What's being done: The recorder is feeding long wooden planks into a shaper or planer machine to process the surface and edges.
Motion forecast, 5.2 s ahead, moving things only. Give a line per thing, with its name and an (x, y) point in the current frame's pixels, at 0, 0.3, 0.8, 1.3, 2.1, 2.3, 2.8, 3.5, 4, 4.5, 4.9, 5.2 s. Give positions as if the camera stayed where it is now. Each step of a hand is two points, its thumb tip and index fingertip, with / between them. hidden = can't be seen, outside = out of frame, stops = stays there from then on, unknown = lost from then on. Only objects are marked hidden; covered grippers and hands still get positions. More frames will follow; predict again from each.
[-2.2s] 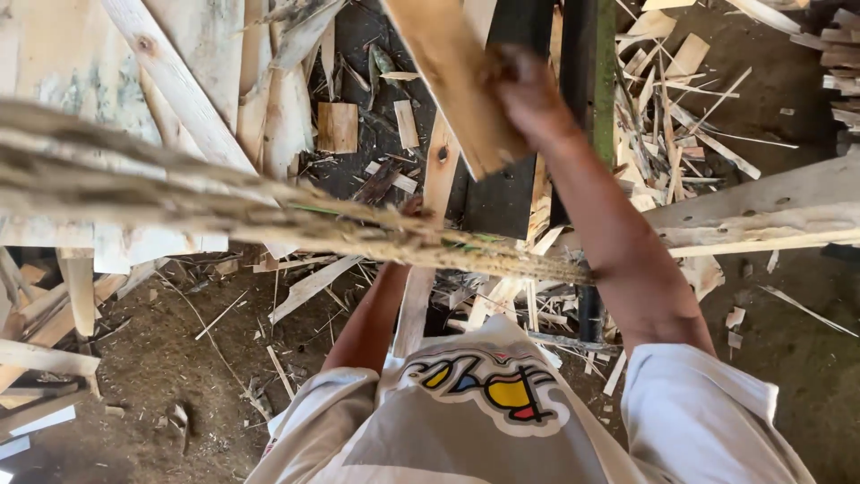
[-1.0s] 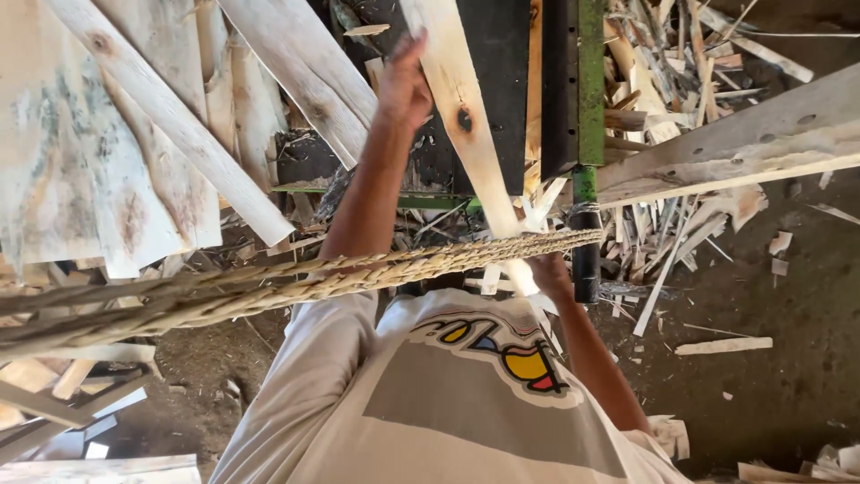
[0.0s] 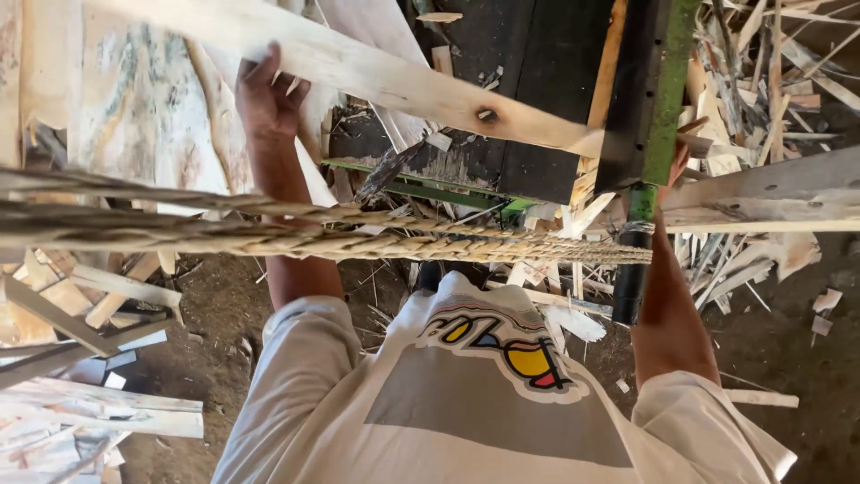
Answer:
narrow veneer strip with black knot: (363, 74) (339, 85) (414, 88) (450, 84) (480, 84) (480, 104) (450, 81) (494, 68) (449, 108) (330, 140) (214, 123) (206, 73)
green cutter blade lever with black handle: (652, 101) (652, 101) (623, 95) (654, 91) (601, 111) (599, 106) (613, 114) (639, 121) (629, 85) outside stops
left hand: (280, 46)/(277, 44) (409, 102)/(402, 97) (465, 98)/(464, 99) (502, 97)/(501, 105) (484, 114)/(485, 109) (444, 147)/(449, 120) (401, 56)/(415, 51) (450, 52)/(460, 45) (433, 130)/(432, 122) (363, 196)/(357, 181) (253, 162)/(235, 150) (255, 149)/(245, 142)
right hand: (634, 152)/(652, 129) (669, 163)/(667, 150) (627, 233)/(632, 193) (620, 262)/(641, 219) (571, 271)/(586, 245) (561, 257)/(580, 237) (580, 257)/(600, 236) (589, 264)/(608, 254) (610, 244)/(630, 231) (429, 242)/(430, 225) (308, 197)/(310, 185) (289, 155)/(302, 136)

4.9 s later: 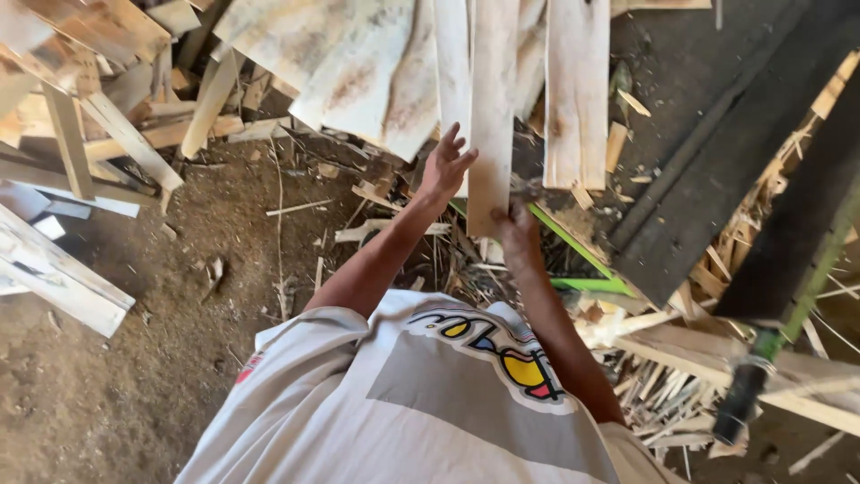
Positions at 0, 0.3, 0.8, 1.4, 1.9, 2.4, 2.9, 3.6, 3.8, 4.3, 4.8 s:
wide veneer plank with dark bark patch: (578, 67) (578, 67) (578, 67) (578, 67) (578, 67) (604, 64) (602, 64) (547, 77) (545, 75) (539, 73) (466, 91)
narrow veneer strip with black knot: (493, 108) (486, 43) (474, 35) outside outside stops
narrow pale veneer strip with brown knot: (453, 60) (453, 60) outside (214, 21) hidden hidden hidden hidden hidden hidden hidden
left hand: (474, 151)/(456, 125) (464, 133)/(447, 116) (465, 83)/(464, 84) (207, 17)/(189, 16) (390, 129)/(388, 111) (445, 152)/(449, 137) (466, 148)/(467, 134) (486, 147)/(491, 146) (484, 153)/(487, 145) (487, 132)/(491, 119) (405, 138)/(419, 111)
right hand: (491, 210)/(493, 199) (480, 157)/(497, 148) (484, 186)/(488, 180) (278, 43)/outside (510, 170)/(544, 141) (548, 186)/(589, 167) (592, 172)/(604, 153) (515, 199)/(517, 183) (510, 195)/(513, 182) (500, 190)/(513, 180) (485, 152)/(502, 137)

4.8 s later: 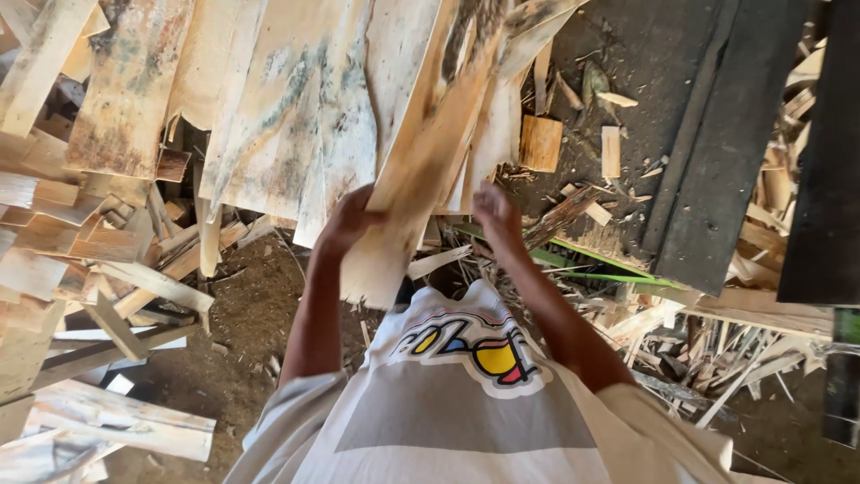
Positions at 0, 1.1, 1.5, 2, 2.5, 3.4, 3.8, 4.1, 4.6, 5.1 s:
wide veneer plank with dark bark patch: (430, 134) (430, 175) (442, 172) (452, 163) (432, 179) (442, 135) (477, 113) (540, 142) (545, 115) (533, 124)
green cutter blade lever with black handle: (826, 175) (826, 175) (826, 175) (826, 175) (826, 175) (826, 175) (826, 175) outside outside outside
thin bark sliver: hidden (470, 105) (533, 109) hidden hidden hidden hidden hidden hidden hidden
left hand: (391, 221)/(394, 190) (370, 266)/(369, 259) (368, 267)/(367, 260) (370, 268)/(369, 258) (276, 265)/(268, 243) (461, 153)/(446, 124) (473, 121)/(461, 112) (511, 138)/(499, 129) (547, 126)/(527, 117) (532, 139)/(514, 134)
right hand: (471, 205)/(481, 183) (498, 131)/(492, 136) (570, 133)/(563, 138) (469, 194)/(470, 197) (496, 153)/(489, 152) (586, 217)/(576, 209) (772, 348)/(753, 337) outside/(858, 350) (839, 383)/(852, 356) (768, 353)/(785, 336)

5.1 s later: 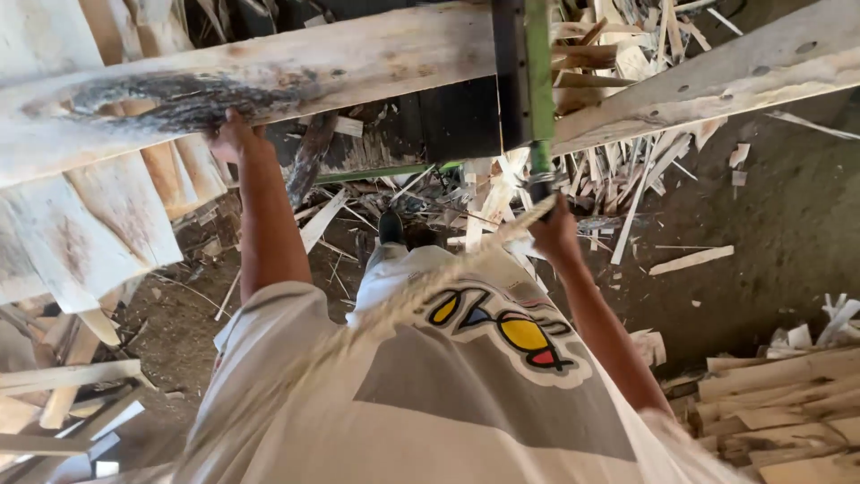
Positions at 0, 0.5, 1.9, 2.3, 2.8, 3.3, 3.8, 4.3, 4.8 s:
wide veneer plank with dark bark patch: (228, 87) (166, 155) outside hidden hidden hidden hidden hidden hidden
green cutter blade lever with black handle: (524, 74) (466, 92) hidden hidden (267, 168) stops
short tapered stained veneer piece: (64, 235) (64, 235) (64, 235) (64, 235) (64, 235) (64, 235) (64, 235) (94, 232) (148, 195)
left hand: (224, 111)/(207, 114) (216, 156)/(196, 153) outside (278, 377)/(271, 363) (260, 302)/(245, 285) (145, 278)/(88, 285) (140, 269)/(80, 273) (123, 267)/(110, 267) (120, 268)/(113, 247)
right hand: (531, 218)/(548, 189) (547, 197)/(541, 185) outside (330, 322)/(332, 314) (354, 281)/(354, 272) (291, 285)/(292, 276) (182, 273)/(184, 257) (183, 266)/(193, 257) (202, 242)/(204, 230)

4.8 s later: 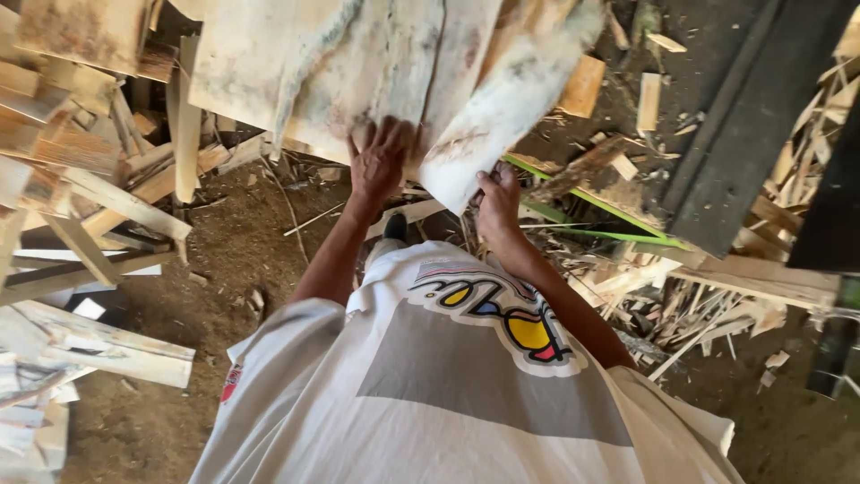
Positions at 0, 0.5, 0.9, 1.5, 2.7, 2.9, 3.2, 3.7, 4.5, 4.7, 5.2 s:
green cutter blade lever with black handle: (833, 195) (833, 195) (833, 195) outside outside outside outside outside (779, 259) (785, 253) (839, 264)
short tapered stained veneer piece: (504, 114) (648, 221) (766, 306) (806, 232) (789, 211) (798, 203) (792, 186) (774, 210) (766, 230) (755, 219) (754, 210)
left hand: (399, 148)/(407, 128) (537, 201)/(537, 198) (660, 289)/(650, 277) (711, 234)/(703, 235) (719, 213)/(700, 204) (720, 223)/(715, 186) (704, 212)/(694, 200) (703, 209)/(699, 201) (707, 214)/(720, 186) (693, 212)/(705, 180) (670, 184)/(679, 174)
right hand: (480, 175)/(485, 167) (600, 250)/(604, 232) (711, 328)/(705, 312) (803, 382)/(817, 351) (742, 355)/(754, 341) (758, 361)/(769, 346) (765, 364)/(775, 350) (770, 369)/(781, 350) (690, 346)/(712, 332) (694, 351)/(706, 334) (752, 371)/(769, 346)

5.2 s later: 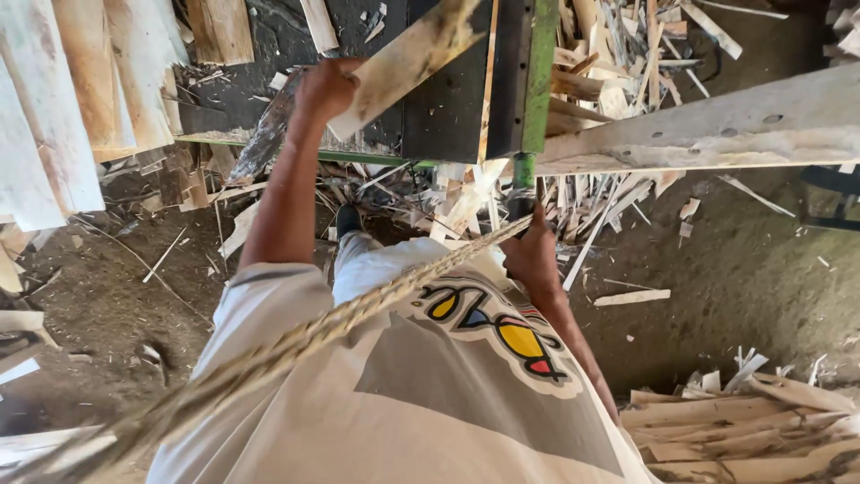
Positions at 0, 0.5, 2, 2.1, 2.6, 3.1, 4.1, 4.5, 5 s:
green cutter blade lever with black handle: (527, 78) (605, 19) (201, 69) stops
short tapered stained veneer piece: (406, 65) (460, 32) outside hidden hidden hidden hidden hidden hidden
broad veneer sheet with blue-green stains: outside outside outside outside outside outside outside (105, 68) (106, 44)
left hand: (355, 75)/(363, 58) outside outside outside (52, 209)/outside (23, 197)/(2, 207) (20, 161)/outside outside outside
right hand: (507, 237)/(523, 201) (569, 230)/(585, 188) (418, 191)/(410, 205) (374, 193)/(370, 205) (237, 233)/(247, 217) (189, 202)/(184, 174) (175, 204)/(180, 174) (169, 201)/(183, 172) (210, 191)/(225, 189)

